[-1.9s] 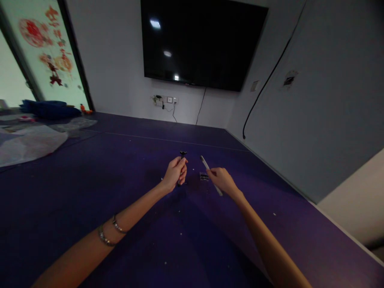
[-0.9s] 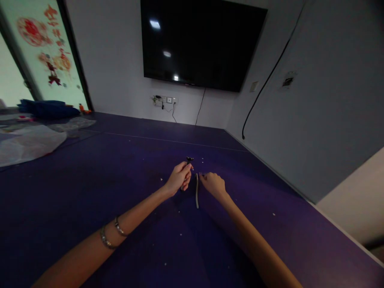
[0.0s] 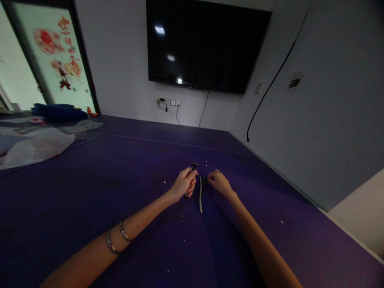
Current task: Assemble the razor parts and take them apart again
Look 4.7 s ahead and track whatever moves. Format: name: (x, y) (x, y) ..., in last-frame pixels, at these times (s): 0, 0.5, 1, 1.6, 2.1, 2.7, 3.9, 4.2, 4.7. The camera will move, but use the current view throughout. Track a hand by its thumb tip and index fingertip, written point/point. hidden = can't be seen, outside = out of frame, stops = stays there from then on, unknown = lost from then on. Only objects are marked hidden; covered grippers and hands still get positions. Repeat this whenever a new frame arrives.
black and silver razor handle: (191, 175) (191, 175) (194, 181) (197, 180) (196, 180) (197, 179) (189, 171) (192, 179) (192, 189)
razor blade cartridge: (207, 178) (208, 170) (205, 165) (198, 165) (197, 166) (198, 166) (194, 156) (192, 167) (193, 177)
left hand: (198, 171)/(197, 176) (198, 172)/(197, 176) (198, 173)/(200, 173) (204, 180)/(197, 177) (202, 179)/(196, 176) (202, 179)/(197, 177) (192, 164)/(195, 164) (184, 168)/(185, 165) (184, 173)/(187, 168)
right hand: (210, 179)/(208, 179) (212, 172)/(207, 170) (212, 169)/(207, 166) (205, 166)/(197, 164) (204, 167)/(196, 165) (205, 167)/(197, 166) (188, 175)/(186, 177) (192, 179)/(195, 185) (192, 186)/(197, 187)

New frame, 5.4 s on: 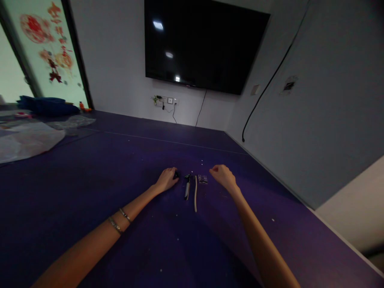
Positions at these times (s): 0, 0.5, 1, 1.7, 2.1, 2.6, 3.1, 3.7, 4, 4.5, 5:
small dark plastic cover: (176, 174) (181, 171) (202, 165) (203, 167) (204, 172) (203, 176) (203, 177) (204, 177) (205, 178) hidden hidden
left hand: (179, 179)/(180, 172) (184, 174)/(185, 167) (203, 171)/(204, 162) (199, 170)/(202, 165) (199, 177)/(201, 168) (200, 182)/(203, 172) (200, 182)/(204, 174) (200, 182)/(204, 174) (200, 174)/(202, 169) (193, 188)/(190, 186) (189, 193)/(187, 192)
right hand: (211, 170)/(212, 173) (211, 168)/(210, 169) (205, 168)/(204, 166) (207, 169)/(205, 167) (210, 173)/(208, 172) (209, 176)/(207, 176) (207, 178)/(205, 177) (209, 178)/(206, 177) (213, 179)/(210, 177) (213, 180)/(210, 178) (214, 177)/(211, 174)

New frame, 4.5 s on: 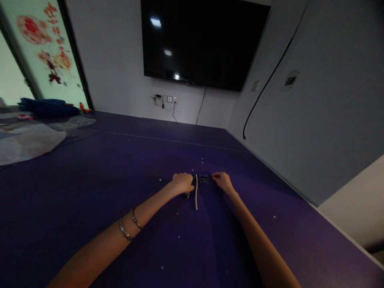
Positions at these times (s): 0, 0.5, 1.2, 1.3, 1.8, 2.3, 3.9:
black and silver razor handle: (188, 192) (187, 183) (188, 177) (189, 179) (238, 188) (246, 194) (249, 199)
slim white toothbrush: (196, 193) (196, 193) (196, 193) (196, 193) (196, 190) (197, 191) (260, 199)
razor blade cartridge: hidden (187, 176) (189, 165) (191, 165) (233, 175) (238, 181) (239, 182)
left hand: (194, 186)/(191, 184) (190, 191)/(187, 191) (191, 184)/(187, 183) (193, 183)/(187, 184) (198, 192)/(191, 193) (199, 194)/(195, 195) (201, 179)/(199, 167)
right hand: (214, 178)/(211, 176) (215, 175)/(212, 172) (186, 173)/(189, 170) (190, 173)/(193, 170) (234, 182)/(234, 180) (244, 189)/(243, 190) (255, 190)/(253, 191)

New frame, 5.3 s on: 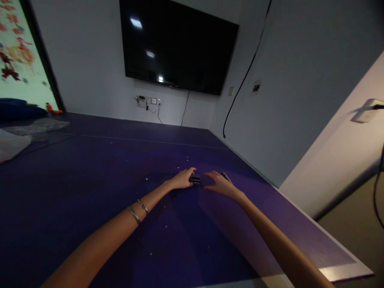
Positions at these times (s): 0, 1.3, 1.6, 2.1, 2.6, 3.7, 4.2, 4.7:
small razor cartridge tray: (195, 180) (237, 183) stops
left hand: (192, 184)/(197, 171) (176, 185)/(182, 180) (175, 185)/(181, 181) (159, 179)/(163, 173) (146, 180)/(147, 174) stops
right hand: (206, 187)/(204, 174) (242, 185)/(235, 180) (242, 184)/(235, 178) (214, 179)/(210, 173) (198, 187)/(195, 181) (198, 188)/(195, 182) (220, 178)/(217, 175) (229, 188)/(226, 190)

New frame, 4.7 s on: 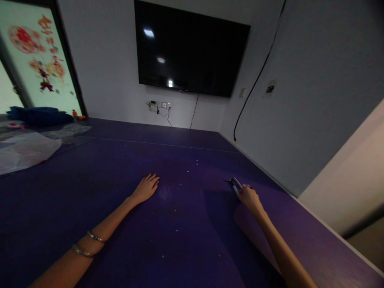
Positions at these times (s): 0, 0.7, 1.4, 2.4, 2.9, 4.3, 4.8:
black and silver razor handle: (236, 190) (220, 181) (195, 187) (173, 180) stops
slim white toothbrush: (239, 185) (239, 185) (239, 185) (239, 185) (241, 190) (187, 180) (187, 183)
razor blade cartridge: (231, 182) (214, 171) (190, 174) (174, 170) stops
left hand: (157, 184)/(159, 178) (183, 181)/(186, 181) (196, 181)/(193, 189) (177, 178)/(172, 178) (176, 181)/(172, 184) (177, 180)/(173, 183) (172, 174)/(172, 180)
right hand: (241, 195)/(238, 196) (223, 186)/(222, 187) (197, 194)/(196, 192) (232, 195)/(231, 195) (244, 195)/(249, 197) (186, 183)/(189, 185) (213, 184)/(210, 180)

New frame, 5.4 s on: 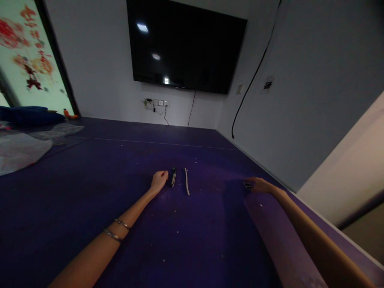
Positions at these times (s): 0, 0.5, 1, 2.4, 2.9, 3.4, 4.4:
black and silver razor handle: (173, 178) (173, 178) (173, 178) (173, 178) (173, 178) (174, 180) (165, 175)
small razor cartridge tray: (248, 186) (224, 176) (198, 176) stops
left hand: (167, 172)/(167, 179) (167, 172)/(168, 180) (168, 172)/(168, 180) (158, 174)/(157, 170) (154, 173)/(157, 170) (178, 173)/(174, 172) (168, 168)/(169, 172)
right hand: (253, 189)/(244, 183) (227, 180)/(221, 174) (201, 180)/(196, 172) (217, 179)/(214, 176) stops

